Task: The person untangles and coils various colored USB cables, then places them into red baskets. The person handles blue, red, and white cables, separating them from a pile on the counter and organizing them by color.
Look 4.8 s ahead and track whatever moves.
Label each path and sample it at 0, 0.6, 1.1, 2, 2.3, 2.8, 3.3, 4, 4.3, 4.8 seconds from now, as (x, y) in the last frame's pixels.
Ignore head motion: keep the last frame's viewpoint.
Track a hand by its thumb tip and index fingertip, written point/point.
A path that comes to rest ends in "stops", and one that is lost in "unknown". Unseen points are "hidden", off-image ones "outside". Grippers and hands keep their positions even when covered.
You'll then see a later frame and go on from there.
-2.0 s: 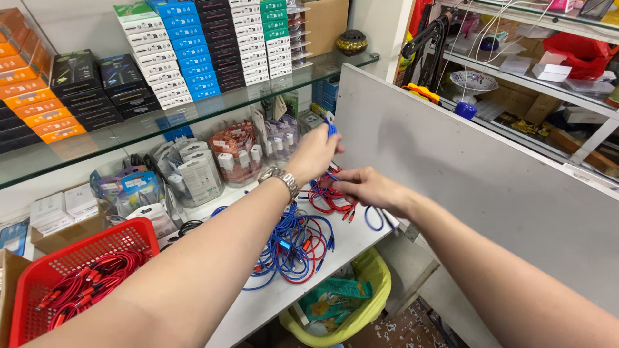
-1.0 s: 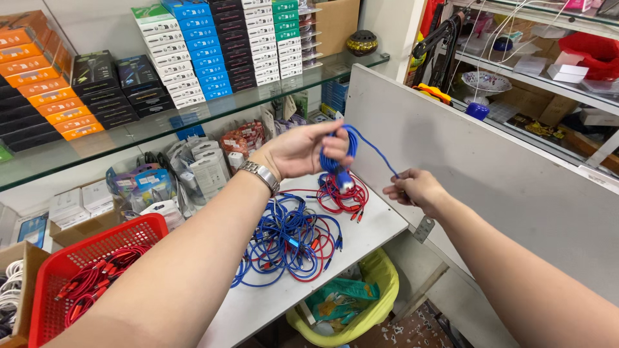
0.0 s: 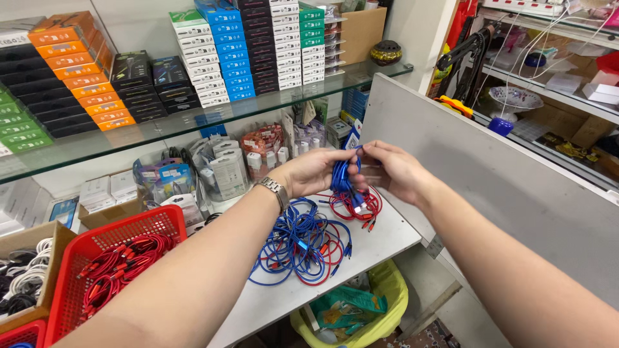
blue braided USB cable: (343, 179) (321, 181) (341, 183) (358, 186) (342, 195) (233, 225) (88, 297) outside outside outside
left hand: (351, 151)/(355, 162) (329, 157)/(329, 165) (335, 178)/(339, 180) (346, 181)/(354, 182) (332, 191)/(336, 191) (224, 224)/(229, 224) (60, 302)/(72, 291) outside outside (93, 260)/(92, 260)
right hand: (369, 149)/(361, 155) (338, 166)/(328, 162) (355, 167)/(343, 168) (366, 176)/(350, 178) (356, 171)/(339, 185) (241, 213)/(232, 207) (103, 281)/(101, 275) outside outside (100, 276)/(106, 264)

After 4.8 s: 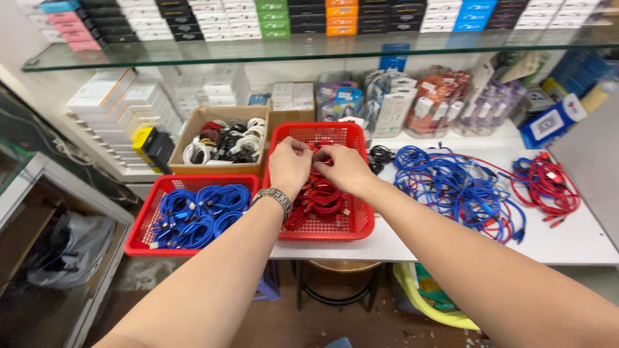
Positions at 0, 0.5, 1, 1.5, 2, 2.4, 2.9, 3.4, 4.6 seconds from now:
red multi-head USB cable: (545, 186) (545, 186) (545, 186) (579, 167) (604, 149) (587, 160) outside outside (556, 131)
left hand: (307, 150)/(303, 150) (448, 148)/(441, 149) (543, 179)/(531, 180) (548, 166)/(533, 173) (562, 119)/(565, 123) (609, 103)/(607, 110) (528, 166)/(510, 178) outside/(618, 83) (545, 130)/(544, 127)
right hand: (315, 166)/(316, 158) (453, 172)/(451, 166) (546, 203)/(552, 197) (617, 140)/(599, 143) outside (607, 146)/(589, 141) outside outside (575, 145)/(580, 140)

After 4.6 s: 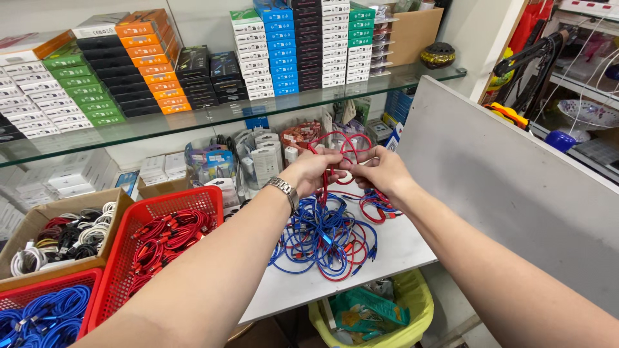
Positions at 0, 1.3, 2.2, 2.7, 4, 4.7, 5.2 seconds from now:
red multi-head USB cable: (339, 158) (346, 156) (405, 167) (419, 176) (443, 159) (401, 172) (434, 158)
left hand: (338, 157)/(340, 154) (313, 147)/(311, 150) (367, 150)/(382, 163) (435, 173)/(434, 180) (415, 142)/(403, 158) (407, 155)/(407, 167) (441, 124)/(450, 139)
right hand: (351, 166)/(360, 160) (439, 135)/(439, 136) (474, 117)/(461, 124) (432, 184)/(425, 192) (500, 148)/(489, 154) (423, 178)/(409, 188) (435, 187)/(422, 188)

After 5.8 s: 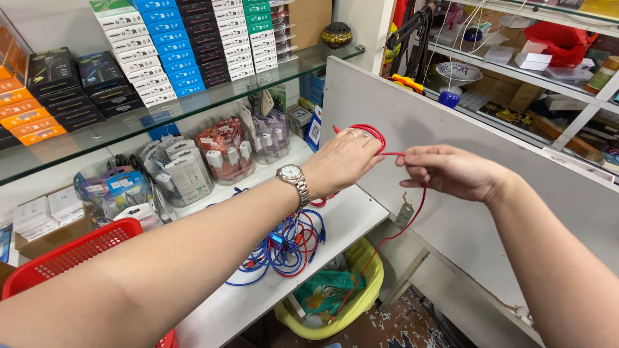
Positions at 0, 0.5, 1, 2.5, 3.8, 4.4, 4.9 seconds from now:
red multi-head USB cable: (370, 141) (379, 124) (363, 160) (366, 170) (370, 159) (361, 150) (356, 150)
left hand: (379, 162)/(370, 154) (365, 100)/(381, 101) (365, 140)/(370, 159) (377, 146)/(368, 165) (377, 151)/(378, 157) (356, 152)/(353, 165) (351, 162)/(340, 153)
right hand: (408, 156)/(398, 166) (374, 174)/(358, 178) (406, 137)/(400, 143) (404, 152)/(401, 159) (376, 150)/(365, 144) (379, 146)/(374, 142) (372, 138)/(375, 135)

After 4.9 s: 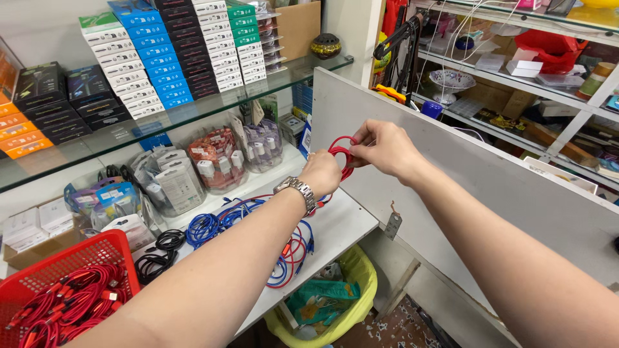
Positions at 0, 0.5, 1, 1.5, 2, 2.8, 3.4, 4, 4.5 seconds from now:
red multi-head USB cable: (340, 160) (341, 144) (335, 153) (280, 175) (166, 238) (55, 305) (93, 287) stops
left hand: (338, 172)/(327, 163) (336, 146)/(327, 146) (329, 157)/(320, 153) (274, 179)/(268, 180) (130, 257)/(146, 256) outside (64, 271)/(55, 263) (263, 198)/(260, 192) (293, 191)/(294, 192)
right hand: (354, 149)/(357, 146) (367, 149)/(353, 130) (358, 139)/(346, 136) (289, 177)/(278, 166) (168, 234)/(157, 230) (47, 298)/(42, 292) (81, 261)/(87, 256) (278, 198)/(276, 199) (324, 220)/(318, 211)

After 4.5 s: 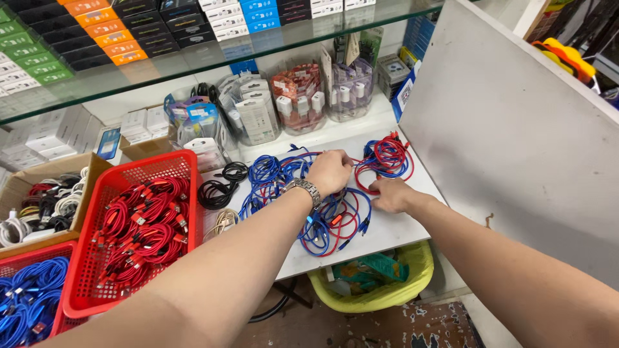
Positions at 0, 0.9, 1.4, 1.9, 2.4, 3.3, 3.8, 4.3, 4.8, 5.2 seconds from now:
red multi-head USB cable: (385, 160) (354, 107) (318, 90) (331, 56) (384, 97) (402, 103) (372, 130) (361, 165) stops
blue multi-head USB cable: (324, 220) (324, 220) (324, 220) (324, 220) (324, 220) (324, 220) (302, 227) (286, 170) (297, 146) (302, 144)
left hand: (347, 165)/(348, 165) (350, 110)/(358, 122) (273, 88)/(297, 90) (312, 218)/(314, 179) (305, 156)/(293, 141) (292, 133)/(285, 130) (308, 209)/(277, 207) (277, 121)/(281, 126) (249, 157)/(249, 168) (306, 143)/(314, 132)
right hand: (375, 202)/(372, 190) (399, 101)/(391, 84) (343, 87)/(333, 94) outside/(351, 19) outside/(407, 21) outside/(451, 21) (404, 98)/(405, 94) (276, 204)/(275, 192) (316, 119)/(317, 109) (334, 73)/(337, 69)

